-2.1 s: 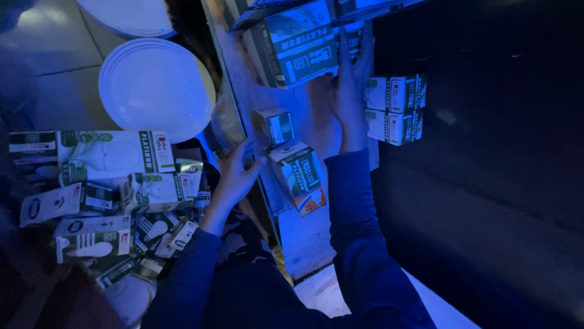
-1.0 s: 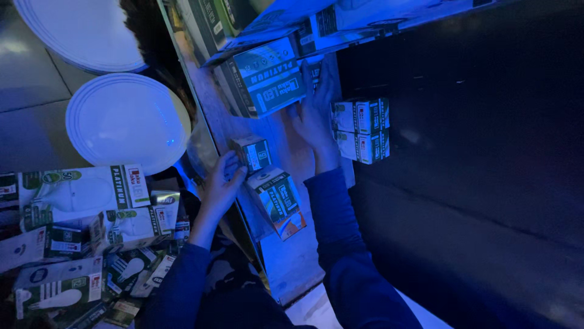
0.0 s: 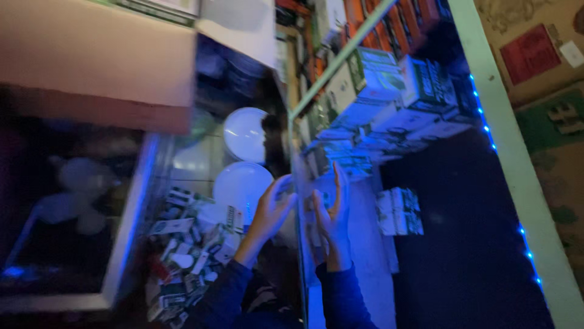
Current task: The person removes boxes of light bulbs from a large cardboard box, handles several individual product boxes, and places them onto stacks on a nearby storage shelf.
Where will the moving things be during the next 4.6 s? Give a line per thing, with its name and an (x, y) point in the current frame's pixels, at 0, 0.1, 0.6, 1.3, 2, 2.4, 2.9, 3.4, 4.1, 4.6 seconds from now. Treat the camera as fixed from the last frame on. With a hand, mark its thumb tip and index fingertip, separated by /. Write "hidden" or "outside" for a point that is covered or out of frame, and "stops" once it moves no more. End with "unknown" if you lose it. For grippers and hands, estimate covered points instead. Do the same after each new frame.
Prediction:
orange Volto bulb box: hidden hidden outside outside outside outside outside outside (248, 111) (251, 203)
green and white bulb box: hidden hidden outside outside outside outside outside outside (218, 165) (230, 237)
left hand: (294, 197)/(289, 177) (292, 192)/(288, 170) (247, 187)/(245, 160) (175, 45)/outside outside outside outside outside (201, 155)/(169, 76) (207, 246)/(197, 178)
right hand: (316, 192)/(335, 166) (303, 191)/(319, 164) (251, 171)/(262, 138) (224, 37)/outside outside outside outside outside (261, 168)/(322, 91) (262, 257)/(316, 178)

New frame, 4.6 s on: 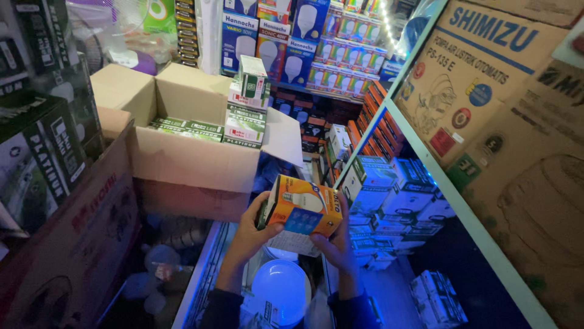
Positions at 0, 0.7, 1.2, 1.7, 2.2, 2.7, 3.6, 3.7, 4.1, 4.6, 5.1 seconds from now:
orange Volto bulb box: (305, 207) (313, 239) (319, 255) (348, 281) (388, 283) (403, 271) (415, 257) (416, 255) (421, 242) (414, 231) (416, 233)
green and white bulb box: (290, 238) (301, 266) (306, 283) (329, 305) (356, 292) (366, 283) (380, 269) (379, 267) (379, 266) (370, 262) (376, 262)
left hand: (283, 227)/(275, 195) (294, 262)/(281, 224) (307, 274)/(296, 239) (338, 289)/(330, 252) (363, 293)/(353, 262) (369, 278)/(357, 253) (380, 269)/(362, 248) (381, 267)/(362, 245) (381, 266)/(362, 245) (373, 262)/(353, 244) (378, 263)/(358, 241)
right hand: (313, 237)/(340, 195) (352, 249)/(347, 225) (345, 278)/(350, 267) (355, 306)/(361, 303) (405, 300)/(417, 293) (408, 280)/(433, 283) (411, 267)/(435, 259) (410, 265)/(436, 257) (417, 249)/(436, 238) (412, 238)/(427, 227) (415, 238)/(434, 230)

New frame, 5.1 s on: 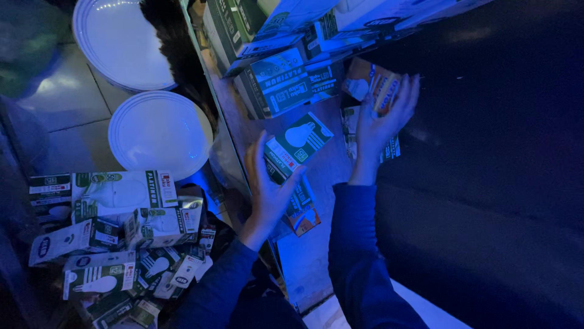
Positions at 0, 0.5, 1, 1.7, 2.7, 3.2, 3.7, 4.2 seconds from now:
orange Volto bulb box: (372, 86) (341, 74) (362, 90) (367, 201) (351, 211) (348, 209) (339, 219) (339, 219)
green and white bulb box: (297, 146) (287, 153) (278, 155) (308, 190) (335, 195) stops
left hand: (302, 168)/(261, 135) (292, 174)/(252, 142) (284, 175)/(241, 145) (306, 216)/(273, 186) (331, 211)/(326, 180) (329, 213)/(330, 180) (328, 210)/(330, 177) (329, 208)/(346, 171)
right hand: (368, 92)/(407, 76) (339, 87)/(356, 56) (356, 96)/(382, 73) (338, 189)/(371, 187) (324, 201)/(349, 194) (320, 197)/(347, 188) (331, 201)/(362, 194) (325, 199)/(348, 177)

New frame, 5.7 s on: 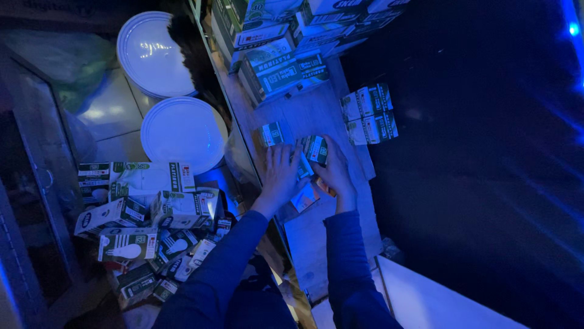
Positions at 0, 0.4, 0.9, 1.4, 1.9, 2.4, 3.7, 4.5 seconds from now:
left hand: (307, 181)/(299, 145) (308, 182)/(300, 145) (278, 190)/(276, 156) (213, 218)/(193, 181) (4, 137)/outside unknown
right hand: (312, 164)/(325, 134) (318, 167)/(324, 134) (279, 183)/(285, 151) (215, 205)/(211, 169) outside unknown

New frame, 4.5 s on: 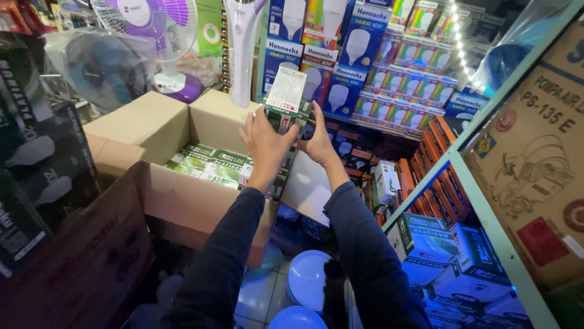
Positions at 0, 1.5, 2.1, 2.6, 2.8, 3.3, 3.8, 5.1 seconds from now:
tall green and white bulb box: (286, 101) (323, 318) outside outside outside outside outside outside
large green Platinum LED box: (297, 119) outside outside outside outside outside outside outside
left hand: (296, 125)/(265, 107) outside/(294, 314) outside outside outside outside outside outside
right hand: (289, 145)/(314, 101) outside outside outside outside outside outside outside

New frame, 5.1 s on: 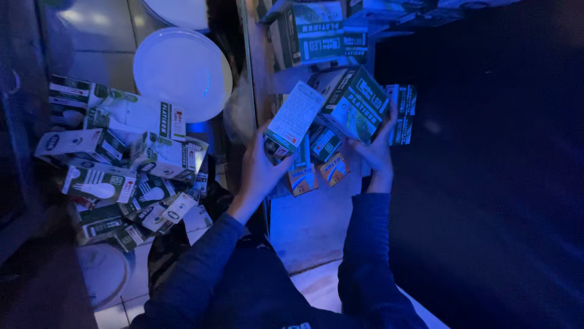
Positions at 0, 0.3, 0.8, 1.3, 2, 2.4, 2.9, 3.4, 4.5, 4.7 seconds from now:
tall green and white bulb box: (293, 120) (290, 116) (297, 117) (298, 118) (300, 116) (302, 115) (304, 114) (305, 116) stops
large green Platinum LED box: (350, 102) (349, 96) (350, 94) (354, 105) (354, 105) (354, 100) (377, 96) (392, 57) (400, 50) (395, 51)
small green and white bulb box: (401, 100) (401, 100) (401, 100) (399, 93) (375, 137) (354, 111) stops
small green and white bulb box: (400, 131) (400, 131) (400, 131) (385, 144) (359, 169) (358, 154) stops
left hand: (293, 155)/(270, 123) (291, 154)/(269, 122) (295, 155)/(272, 119) (297, 156)/(273, 120) (301, 156)/(274, 117) (299, 155)/(275, 117) (300, 154)/(278, 114) (300, 155)/(278, 116) (298, 158)/(275, 120) (298, 159)/(275, 120)
right hand: (350, 141)/(393, 100) (353, 122)/(393, 90) (340, 105)/(377, 78) (388, 105)/(419, 92) (367, 145)/(397, 134) (332, 107)/(381, 85) (379, 105)/(421, 88) (390, 69)/(429, 34) (407, 64)/(434, 26) (401, 60)/(434, 25)

